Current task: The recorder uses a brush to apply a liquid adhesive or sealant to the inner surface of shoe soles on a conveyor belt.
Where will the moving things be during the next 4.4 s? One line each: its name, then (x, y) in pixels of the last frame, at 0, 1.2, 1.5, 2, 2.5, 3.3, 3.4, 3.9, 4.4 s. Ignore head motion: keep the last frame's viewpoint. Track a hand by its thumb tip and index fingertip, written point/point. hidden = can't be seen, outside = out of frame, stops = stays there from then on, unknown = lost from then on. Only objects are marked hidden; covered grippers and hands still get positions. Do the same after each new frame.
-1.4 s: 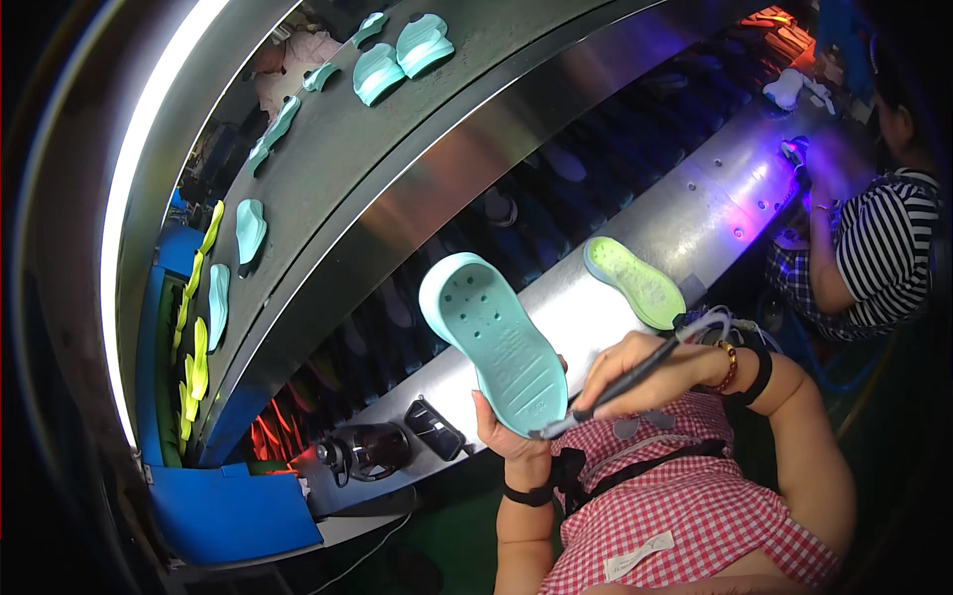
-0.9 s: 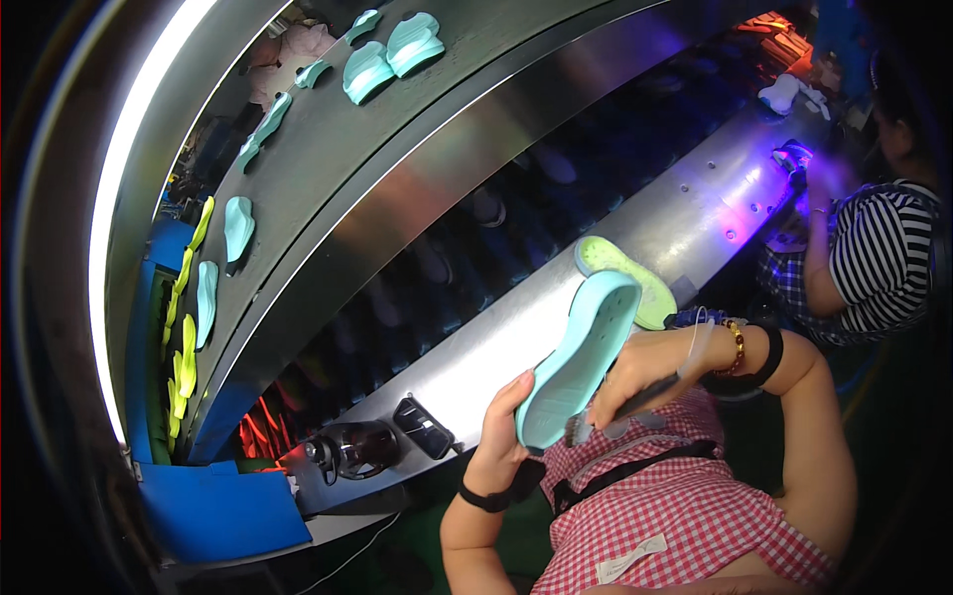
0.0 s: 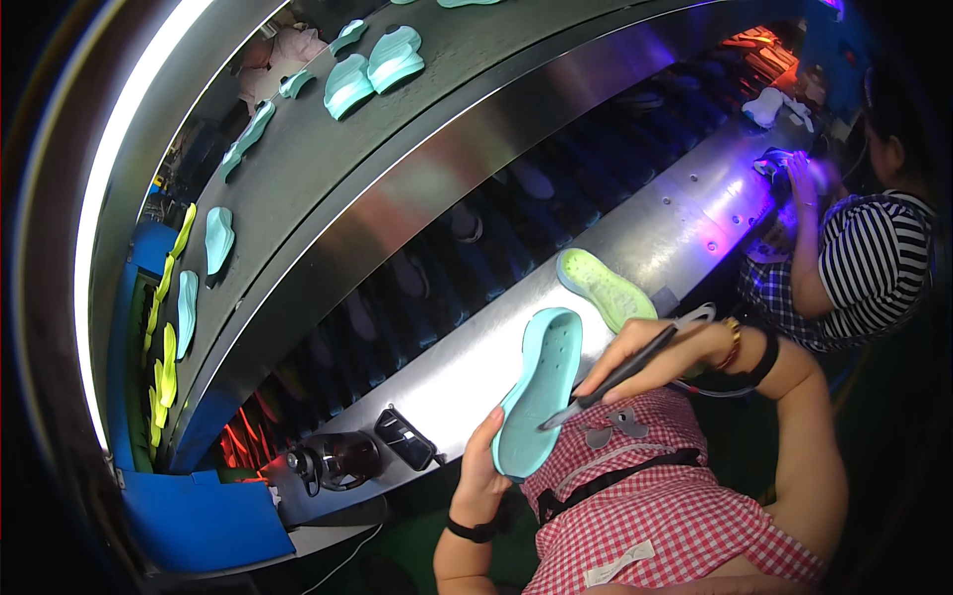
black-handled glue brush with tube: (610, 379) (623, 303) (628, 304) (644, 291) (644, 293) (547, 373) (579, 393) (561, 367) (604, 390)
light blue shoe sole: (538, 391) (273, 173) stops
light blue shoe sole: (347, 85) (347, 85) (347, 85) (401, 83) (454, 340) (522, 373) (494, 383) (511, 390) (478, 389)
light blue shoe sole: (395, 58) (395, 58) (393, 63) (464, 34) stops
left hand: (501, 408)/(530, 394) (372, 87)/(343, 82) (391, 110)/(383, 88) (425, 100)/(410, 109) (436, 406)/(480, 352) (472, 378)/(502, 345) (435, 391)/(467, 353) (444, 402)/(477, 357) (418, 416)/(453, 355)
right hand: (613, 408)/(589, 399) (636, 298)/(623, 294) (642, 299)/(631, 296) (645, 293)/(634, 282) (654, 302)/(644, 284) (543, 387)/(532, 376) (572, 411)/(557, 405) (549, 393)/(530, 387) (598, 419)/(573, 415)

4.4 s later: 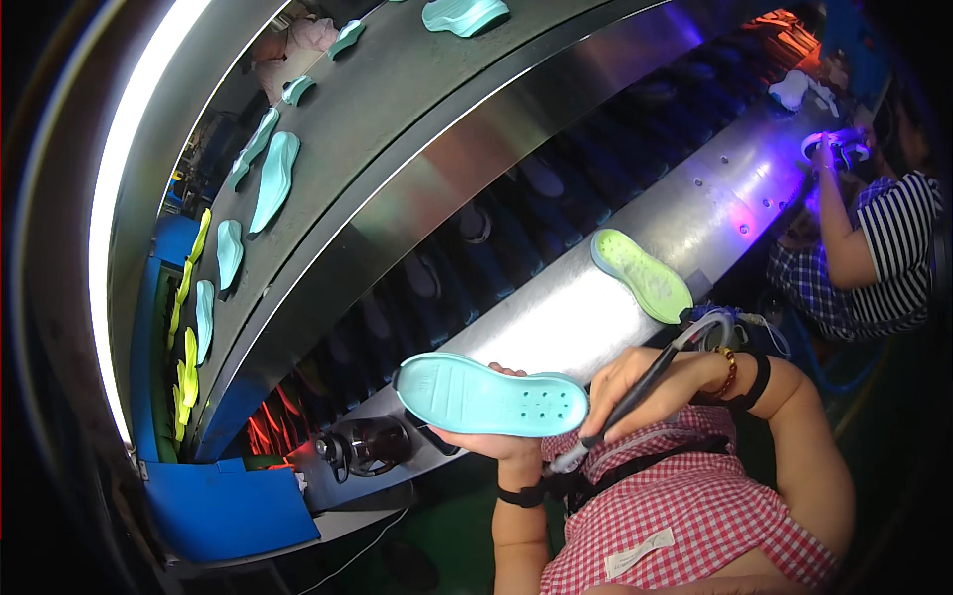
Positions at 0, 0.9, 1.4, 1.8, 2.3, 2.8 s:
black-handled glue brush with tube: (621, 408) (617, 399) (649, 394) (666, 385) (613, 367) (601, 373)
light blue shoe sole: (491, 397) (507, 348) (590, 377) (567, 395) (532, 392) (530, 389)
left hand: (430, 424)/(466, 362) (474, 393)/(520, 354) (552, 385)/(581, 368) (514, 411)/(547, 392) (462, 392)/(517, 344) (459, 407)/(507, 348)
right hand: (613, 438)/(587, 434) (597, 424)/(579, 415) (642, 419)/(616, 421) (658, 406)/(633, 404) (605, 389)/(590, 377) (593, 402)/(574, 387)

